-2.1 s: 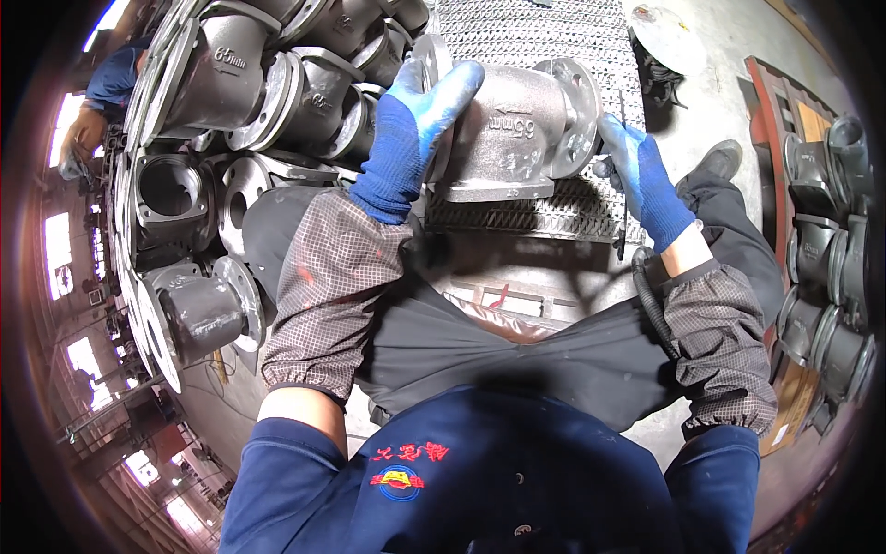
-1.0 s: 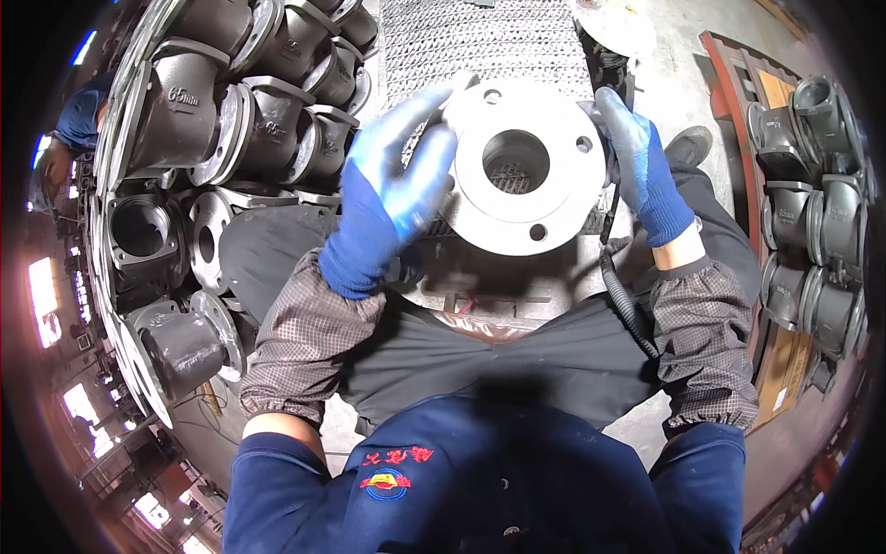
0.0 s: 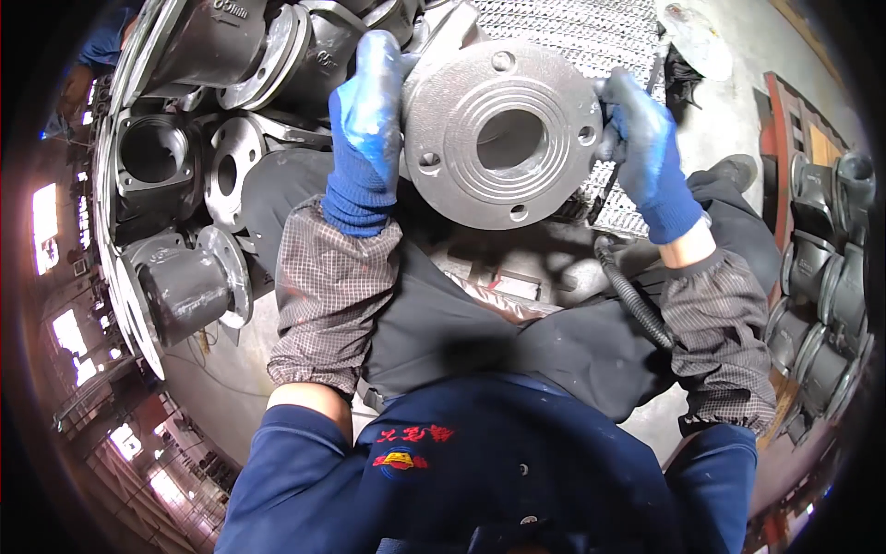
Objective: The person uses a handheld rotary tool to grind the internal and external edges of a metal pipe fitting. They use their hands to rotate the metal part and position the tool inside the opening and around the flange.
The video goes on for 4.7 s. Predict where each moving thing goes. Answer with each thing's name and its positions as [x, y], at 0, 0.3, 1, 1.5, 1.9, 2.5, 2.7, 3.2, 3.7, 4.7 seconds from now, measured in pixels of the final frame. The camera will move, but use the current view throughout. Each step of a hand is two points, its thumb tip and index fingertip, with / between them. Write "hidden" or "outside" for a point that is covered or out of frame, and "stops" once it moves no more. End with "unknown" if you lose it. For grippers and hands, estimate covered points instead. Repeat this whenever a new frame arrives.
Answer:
grey flanged metal pipe fitting: [498, 127] [527, 122] [486, 151] [501, 140] [523, 98] [544, 101] [570, 117] [562, 107] [572, 84] [580, 92]
rotary grinder with ribbed hose: [617, 280] [617, 280] [617, 280] [617, 280] [617, 280] [617, 280] [617, 280] [617, 280] [617, 280] [600, 295]
thin flat metal file: [630, 138] [636, 136] [628, 150] [682, 155] [697, 165] [639, 103] [672, 132] [663, 116] [660, 112] hidden
left hand: [371, 40]/[430, 59] [446, 51]/[481, 60] [384, 115]/[395, 110] [449, 111]/[438, 85] [503, 46]/[487, 31] [498, 38]/[517, 22] [405, 27]/[429, 23] [469, 77]/[473, 71] [474, 64]/[478, 40] [573, 128]/[574, 109]
right hand: [619, 71]/[586, 82] [639, 70]/[611, 80] [600, 115]/[570, 113] [699, 84]/[638, 85] [715, 94]/[662, 97] [620, 107]/[609, 92] [661, 135]/[646, 123] [653, 118]/[634, 114] [648, 111]/[638, 105] [636, 251]/[638, 256]

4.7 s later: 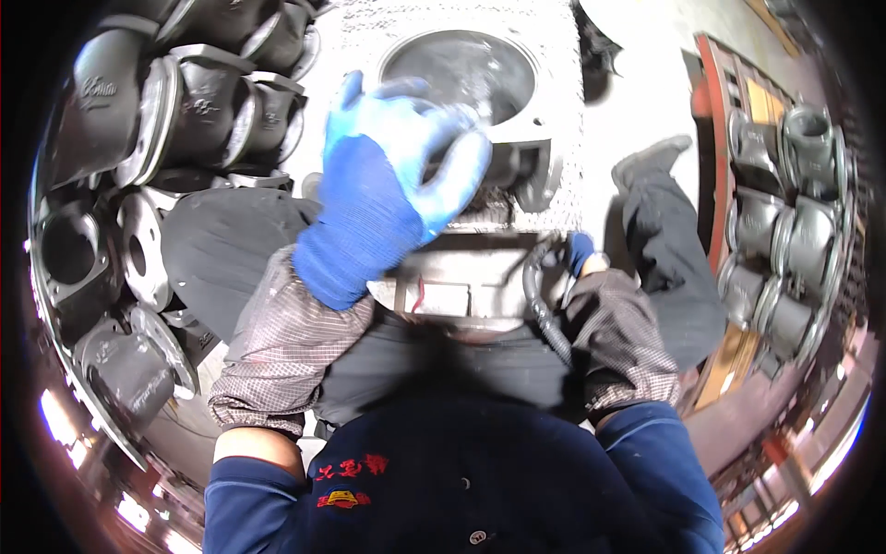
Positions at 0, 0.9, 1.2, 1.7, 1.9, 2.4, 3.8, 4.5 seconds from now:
grey flanged metal pipe fitting: [473, 111] [473, 111] [473, 111] [473, 111] [459, 159] [459, 130] [459, 138] [460, 140]
rotary grinder with ribbed hose: [540, 277] [475, 201] [462, 182] [601, 178] [586, 132] [517, 98] [459, 120] [455, 124]
thin flat metal file: hidden [545, 219] [461, 206] [677, 195] [618, 112] [501, 64] [424, 99] [422, 103]
left hand: [465, 144]/[465, 120] [463, 125]/[491, 124] [461, 125]/[481, 108] [394, 137]/[391, 97] [360, 136]/[340, 98] [372, 125]/[359, 75] [364, 151]/[362, 115] [368, 146]/[362, 117]
right hand: [570, 229]/[573, 233] [505, 187]/[460, 192] [441, 208]/[474, 208] [618, 223]/[585, 156] [605, 152]/[565, 106] [558, 105]/[531, 97] [480, 95]/[463, 88] [473, 108]/[460, 96]

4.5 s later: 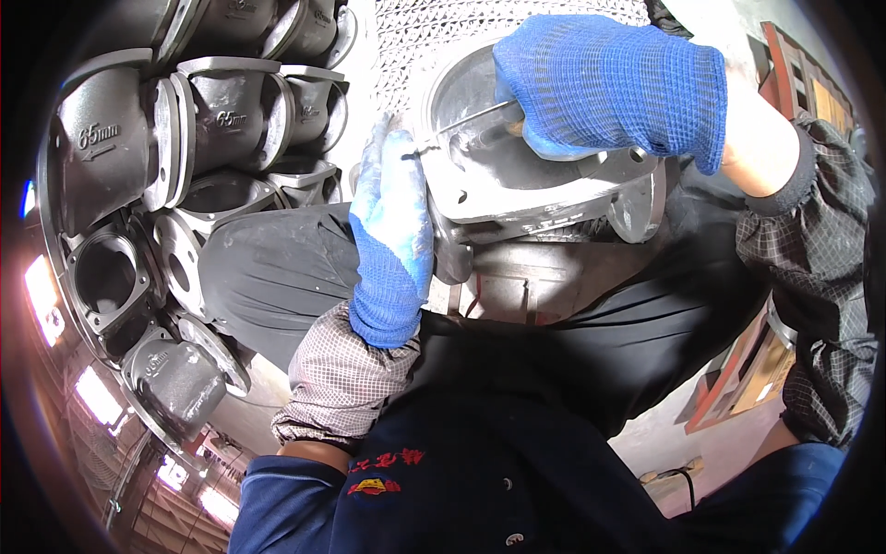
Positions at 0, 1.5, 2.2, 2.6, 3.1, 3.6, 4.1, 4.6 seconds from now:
rotary grinder with ribbed hose: [515, 129] [518, 128] [512, 119] [519, 121] [520, 134] [517, 131] [530, 115] [528, 91]
thin flat metal file: [478, 115] [469, 97] [472, 88] [476, 93] [478, 109] [479, 105] [493, 76] [504, 46]
right hand: [539, 126]/[522, 104] [635, 2]/[560, 12] [563, 59]/[532, 52] [542, 66]/[515, 59] [532, 80]/[507, 76] [532, 88]/[509, 89] [573, 112]/[557, 108] [581, 74]/[579, 72]

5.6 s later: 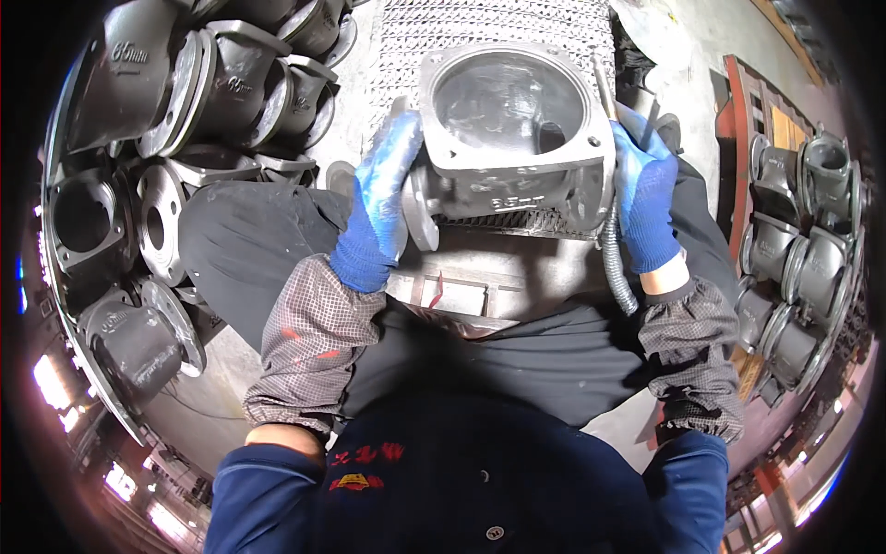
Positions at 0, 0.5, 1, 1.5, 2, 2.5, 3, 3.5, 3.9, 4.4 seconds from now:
grey flanged metal pipe fitting: [504, 141] [468, 145] [482, 150] [480, 142] [481, 141] [476, 135] [470, 138] [470, 141] [446, 147] [432, 130]
rotary grinder with ribbed hose: [612, 138] [631, 144] [582, 145] [575, 129] [579, 133] [603, 104] [590, 113] [617, 106] [735, 203] [559, 156]
thin flat metal file: [648, 127] [675, 131] [604, 123] [594, 101] [592, 118] [633, 86] [617, 96] [641, 92] [777, 234] [575, 196]
left hand: [415, 147]/[425, 115] [417, 142]/[373, 64] [438, 161]/[454, 121] [432, 152]/[448, 104] [433, 147]/[413, 60] [416, 138]/[431, 96] [416, 134]/[376, 50] [397, 144]/[408, 84] [366, 112]/[368, 67] [326, 72]/[348, 49]
right hand: [610, 123]/[614, 108] [630, 126]/[623, 104] [615, 158]/[592, 140] [598, 128]/[582, 117] [609, 136]/[585, 124] [627, 118]/[608, 92] [623, 121]/[596, 101] [638, 110]/[614, 88] [793, 227]/[735, 161] [554, 143]/[550, 133]

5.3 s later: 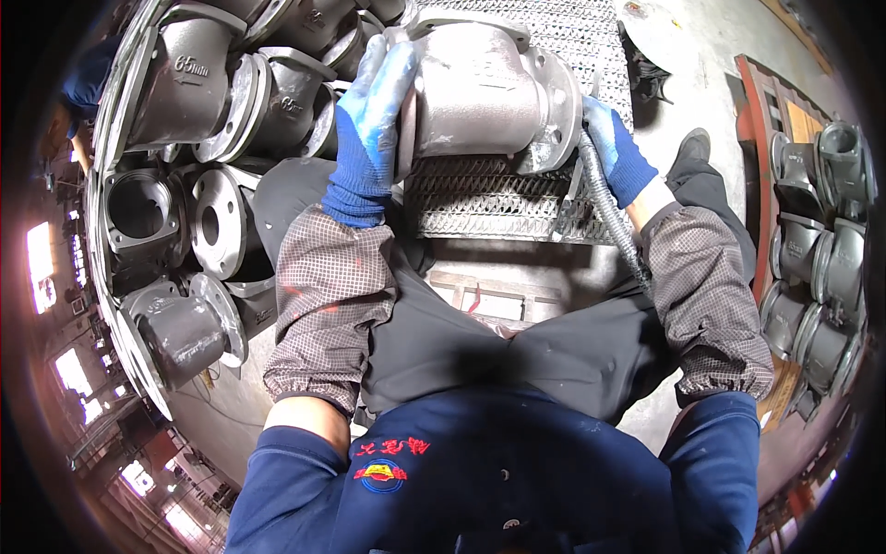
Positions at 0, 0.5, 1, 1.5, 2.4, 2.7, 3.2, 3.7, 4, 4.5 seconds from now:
grey flanged metal pipe fitting: [482, 100] [481, 141] [507, 117] [514, 105] [504, 160] [504, 161] [500, 166] stops
rotary grinder with ribbed hose: [590, 155] [613, 165] [629, 142] [609, 167] [661, 161] [584, 239] [579, 245] [584, 233] [580, 230] [529, 258]
thin flat metal file: [576, 180] [598, 219] [591, 203] [581, 199] [693, 174] [625, 255] [584, 316] [623, 266] [615, 259] [592, 271]
left hand: [409, 88]/[413, 47] [376, 87]/[403, 79] [428, 97]/[410, 41] [453, 89]/[426, 31] [404, 101]/[434, 94] [417, 117]/[438, 119] [421, 159]/[428, 129] [385, 165]/[388, 126] [357, 168]/[387, 147] [472, 244]/[499, 235]
right hand: [577, 93]/[554, 96] [578, 97]/[563, 94] [596, 64]/[571, 60] [601, 100]/[582, 100] [652, 150]/[638, 131] [586, 253]/[582, 222] [589, 252]/[570, 232] [591, 242]/[572, 217] [588, 241]/[575, 217] [536, 276]/[524, 237]

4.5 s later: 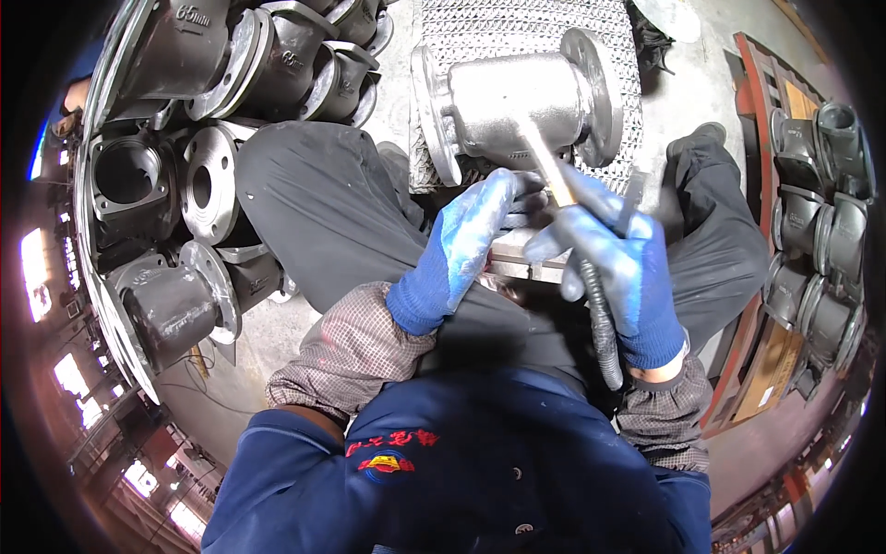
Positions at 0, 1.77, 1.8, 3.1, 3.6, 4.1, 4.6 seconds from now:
rotary grinder with ribbed hose: [562, 197] [492, 188] [492, 188] [488, 190] [458, 207] [453, 219] [452, 223]
thin flat metal file: [627, 211] [521, 202] [521, 202] [622, 265] [621, 208] [607, 139] [602, 124]
left hand: [497, 187]/[521, 183] [485, 134]/[520, 150] [487, 135]/[520, 150] [471, 126]/[514, 144] [459, 149]/[497, 158] [464, 205]/[482, 178] [462, 206]/[477, 174]
right hand: [572, 213]/[554, 178] [494, 211]/[495, 167] [494, 211]/[495, 168] [624, 166]/[581, 168] [622, 229]/[628, 187] [608, 187]/[619, 138] [602, 180]/[611, 143]

